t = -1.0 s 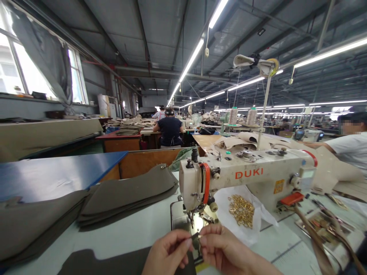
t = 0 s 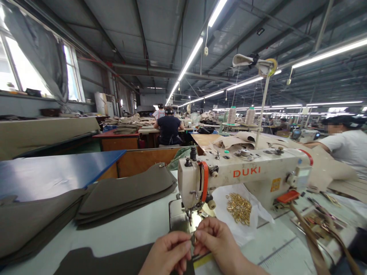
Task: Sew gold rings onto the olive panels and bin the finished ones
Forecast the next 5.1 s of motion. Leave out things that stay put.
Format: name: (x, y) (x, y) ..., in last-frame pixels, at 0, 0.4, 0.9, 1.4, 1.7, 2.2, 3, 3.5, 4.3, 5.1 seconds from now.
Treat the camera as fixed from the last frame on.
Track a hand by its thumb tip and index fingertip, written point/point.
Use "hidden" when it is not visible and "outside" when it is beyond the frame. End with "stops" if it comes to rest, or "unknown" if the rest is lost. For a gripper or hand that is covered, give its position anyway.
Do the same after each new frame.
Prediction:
olive fabric panel: (125, 263) (125, 263) (125, 263) (125, 263) (125, 263) (125, 263) (125, 263) (125, 263) (125, 263) outside
small gold ring: (194, 235) (196, 236) (195, 237) (195, 236) (191, 245) (188, 239) (189, 241) (190, 239) (187, 248) (187, 243)
small olive fabric tab: (192, 239) (192, 239) (193, 240) (193, 241) (191, 249) (184, 240) (187, 244) (188, 241) (191, 245) (189, 244)
left hand: (195, 239)/(193, 246) (193, 240)/(192, 248) (194, 243)/(191, 251) (194, 243)/(191, 248) (193, 247)/(188, 249) (188, 237)/(185, 236) (183, 250)/(180, 249) (188, 248)/(183, 244) (183, 240)/(183, 239) (183, 245)/(187, 253)
right hand: (194, 233)/(196, 236) (196, 240)/(199, 236) (197, 239)/(195, 237) (195, 242)/(197, 237) (187, 254)/(193, 245) (188, 239)/(189, 239) (194, 249)/(192, 250) (194, 247)/(193, 248) (197, 248)/(196, 251) (185, 245)/(192, 246)

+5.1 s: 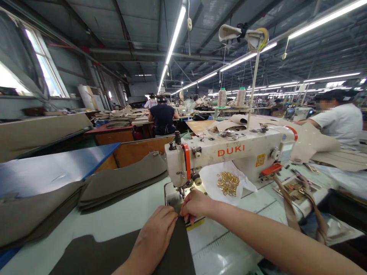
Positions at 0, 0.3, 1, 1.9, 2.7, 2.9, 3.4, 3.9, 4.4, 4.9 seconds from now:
olive fabric panel: (126, 254) (130, 253) (128, 255) (130, 252) (133, 241) (133, 240) (130, 243) (130, 241) (141, 219) (144, 215)
left hand: (175, 217)/(180, 223) (176, 217)/(180, 224) (176, 217)/(180, 222) (178, 214)/(180, 223) (178, 214)/(182, 223) (178, 214)/(182, 223) (177, 217)/(182, 224) (176, 218)/(183, 223) (177, 202)/(185, 206) (179, 198)/(185, 201)
right hand: (178, 217)/(183, 218) (181, 212)/(184, 217) (188, 218)/(187, 223) (197, 242)/(195, 239) (185, 237)/(185, 239) (185, 238)/(185, 238) (185, 233)/(184, 233) (185, 232)/(186, 231) (187, 216)/(189, 215) (187, 213)/(188, 213)

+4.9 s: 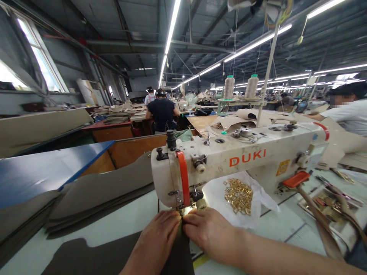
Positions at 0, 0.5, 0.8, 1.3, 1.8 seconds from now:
olive fabric panel: (122, 257) (120, 257) (114, 266) (116, 259) (117, 255)
left hand: (176, 219)/(184, 221) (177, 217)/(184, 220) (174, 224)/(183, 219) (172, 232)/(180, 221) (171, 227)/(181, 216)
right hand: (187, 238)/(189, 237) (186, 236)/(188, 235) (185, 245)/(187, 241) (183, 249)/(186, 245) (184, 244)/(184, 241)

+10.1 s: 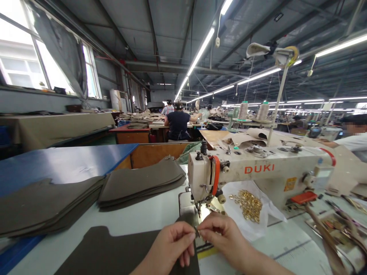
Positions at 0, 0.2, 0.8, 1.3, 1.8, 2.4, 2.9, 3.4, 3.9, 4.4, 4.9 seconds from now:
olive fabric panel: (129, 253) (129, 253) (129, 253) (129, 253) (129, 253) (129, 253) (129, 253) (135, 263) (143, 269) stops
small gold ring: (198, 231) (195, 230) (193, 233) (193, 233) (192, 234) (193, 230) (192, 231) (191, 236) (194, 233) (197, 229) hidden
small olive fabric tab: (195, 230) (193, 231) (189, 237) (192, 235) (192, 236) (192, 231) (193, 232) (196, 234) (196, 234) (199, 230) hidden
left hand: (200, 232)/(196, 240) (194, 225)/(190, 233) (198, 234)/(191, 235) (191, 240)/(189, 239) (190, 239)/(186, 238) (193, 236)/(188, 233) (191, 236)/(187, 236) (183, 243)/(188, 229) (190, 236)/(194, 239) (191, 232)/(195, 238) (192, 232)/(196, 238)
right hand: (199, 232)/(198, 234) (193, 233)/(196, 231) (192, 234)/(194, 233) (196, 241)/(198, 242) (198, 236)/(197, 244) (197, 234)/(197, 238) (197, 235)/(194, 239) (202, 237)/(198, 238) (195, 234)/(196, 236) (201, 232)/(196, 232) (203, 236)/(199, 241)

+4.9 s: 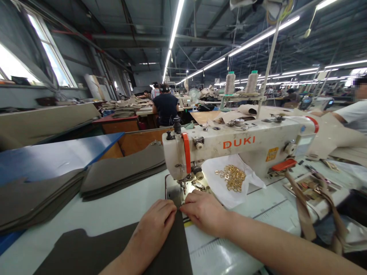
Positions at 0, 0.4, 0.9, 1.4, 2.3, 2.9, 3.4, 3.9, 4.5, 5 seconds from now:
olive fabric panel: (119, 250) (118, 253) (117, 253) (119, 244) (118, 245) (118, 245) (134, 215) (136, 209) (135, 209) (133, 214)
left hand: (172, 211)/(178, 214) (173, 210)/(178, 215) (174, 209)/(178, 215) (173, 209)/(179, 215) (174, 209)/(179, 215) (170, 211)/(179, 212) (178, 193)/(184, 199) (179, 189)/(184, 194) (179, 189)/(184, 193) (174, 199)/(184, 194)
right hand: (185, 212)/(182, 216) (185, 212)/(182, 216) (192, 234)/(190, 231) (181, 234)/(182, 234) (181, 228)/(180, 227) (181, 226)/(182, 226) (186, 211)/(188, 211) (187, 205)/(188, 207) (186, 208)/(187, 206) (185, 213)/(188, 213)

